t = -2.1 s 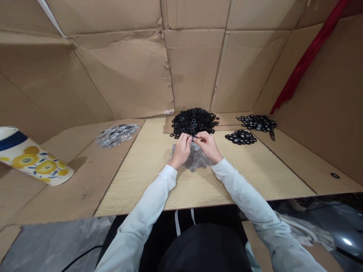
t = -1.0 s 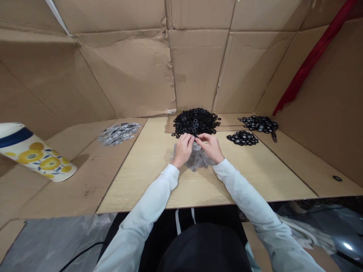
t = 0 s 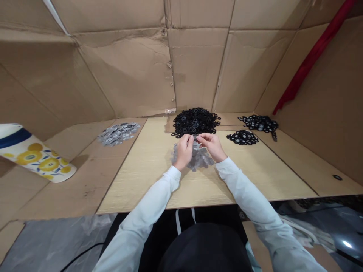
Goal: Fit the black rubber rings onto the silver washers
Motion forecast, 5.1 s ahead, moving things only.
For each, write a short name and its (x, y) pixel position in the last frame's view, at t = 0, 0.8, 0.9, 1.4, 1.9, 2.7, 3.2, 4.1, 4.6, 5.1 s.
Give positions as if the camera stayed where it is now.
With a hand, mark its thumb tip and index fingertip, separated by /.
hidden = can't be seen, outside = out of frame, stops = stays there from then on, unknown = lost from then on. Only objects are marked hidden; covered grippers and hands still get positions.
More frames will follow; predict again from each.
right hand: (196, 138)/(196, 140) (197, 136)/(196, 140) (199, 133)/(196, 139) (196, 137)/(195, 139) (198, 138)/(197, 138) (198, 137)/(198, 137) (198, 136)/(198, 138) (194, 143)/(190, 137) (194, 145)/(191, 141) (194, 145)/(191, 141)

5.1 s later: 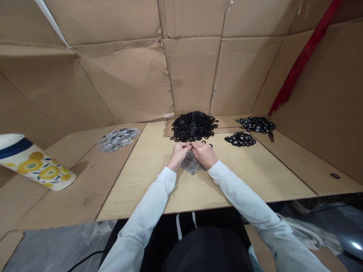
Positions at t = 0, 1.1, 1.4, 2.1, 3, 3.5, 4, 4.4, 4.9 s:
black rubber ring with silver washer: (191, 144) (209, 147) (209, 147) hidden (209, 146) hidden hidden hidden hidden
silver washer: hidden hidden hidden hidden (194, 156) (195, 154) (194, 152) (194, 149) (193, 147)
right hand: (193, 149)/(190, 145) (212, 148)/(206, 142) (212, 148)/(205, 145) (191, 151)/(187, 145) (194, 157)/(196, 156) (193, 155)/(197, 155) (195, 151)/(196, 151) (194, 151)/(196, 148) (194, 147)/(195, 146)

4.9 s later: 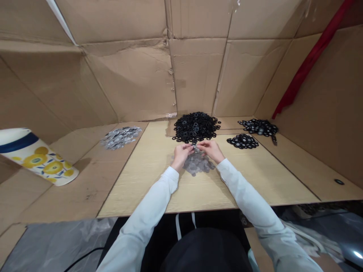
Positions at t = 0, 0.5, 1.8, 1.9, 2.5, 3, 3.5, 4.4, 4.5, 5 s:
right hand: (196, 147)/(197, 147) (197, 145)/(198, 145) (198, 146)/(201, 141) (198, 145)/(200, 140) (196, 144)/(200, 139) (198, 146)/(201, 140) (197, 144)/(202, 138) (197, 146)/(206, 141) (198, 144)/(207, 140) (196, 145)/(202, 140)

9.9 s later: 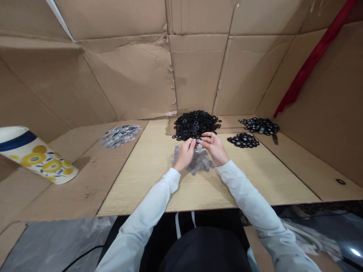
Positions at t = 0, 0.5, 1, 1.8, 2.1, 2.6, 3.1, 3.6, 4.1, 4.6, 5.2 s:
black rubber ring with silver washer: hidden hidden hidden hidden hidden (210, 148) (208, 146) (208, 145) (216, 142) (237, 131) hidden
black rubber ring: (198, 141) (198, 142) (198, 142) (198, 141) (197, 142) (213, 144) (208, 145) (208, 145) (216, 142) (237, 131) hidden
silver washer: (198, 141) (198, 142) (198, 142) (198, 141) (197, 142) (213, 144) (208, 145) (208, 145) (216, 142) (237, 131) hidden
left hand: (196, 140)/(195, 148) (195, 140)/(195, 146) (196, 141)/(196, 147) (196, 141)/(193, 147) (194, 140)/(194, 148) (192, 147)/(189, 143) (194, 149)/(192, 145) (192, 146)/(190, 140) (195, 146)/(193, 139) (202, 142)/(200, 135) (201, 143)/(200, 138)
right hand: (198, 141)/(203, 136) (195, 145)/(200, 138) (197, 143)/(202, 138) (197, 143)/(201, 138) (198, 143)/(199, 139) (214, 142)/(211, 140) (210, 148)/(205, 147) (210, 148)/(206, 147) (216, 145)/(212, 143) (237, 132)/(235, 130) (237, 133)/(237, 127)

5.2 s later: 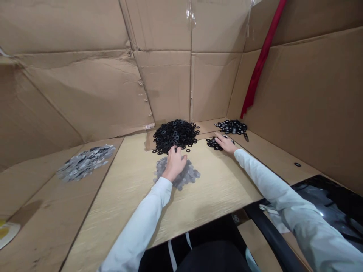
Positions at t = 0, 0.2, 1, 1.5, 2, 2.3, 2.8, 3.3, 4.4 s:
black rubber ring: (175, 149) (174, 149) (175, 152) (162, 155) (162, 156) (160, 157) (159, 157) (154, 156) (164, 162)
left hand: (185, 155)/(183, 151) (184, 155)/(182, 150) (177, 148)/(179, 149) (161, 154)/(161, 152) (163, 155)/(162, 153) (160, 157)/(159, 154) (159, 156)/(157, 154) (156, 155)/(155, 153) (166, 161)/(165, 158)
right hand: (216, 139)/(215, 133) (222, 127)/(219, 126) (175, 153)/(174, 150) (180, 152)/(180, 149) (182, 149)/(180, 148) (185, 148)/(183, 148) (177, 150)/(176, 148) (179, 148)/(175, 147) (175, 166)/(176, 165)

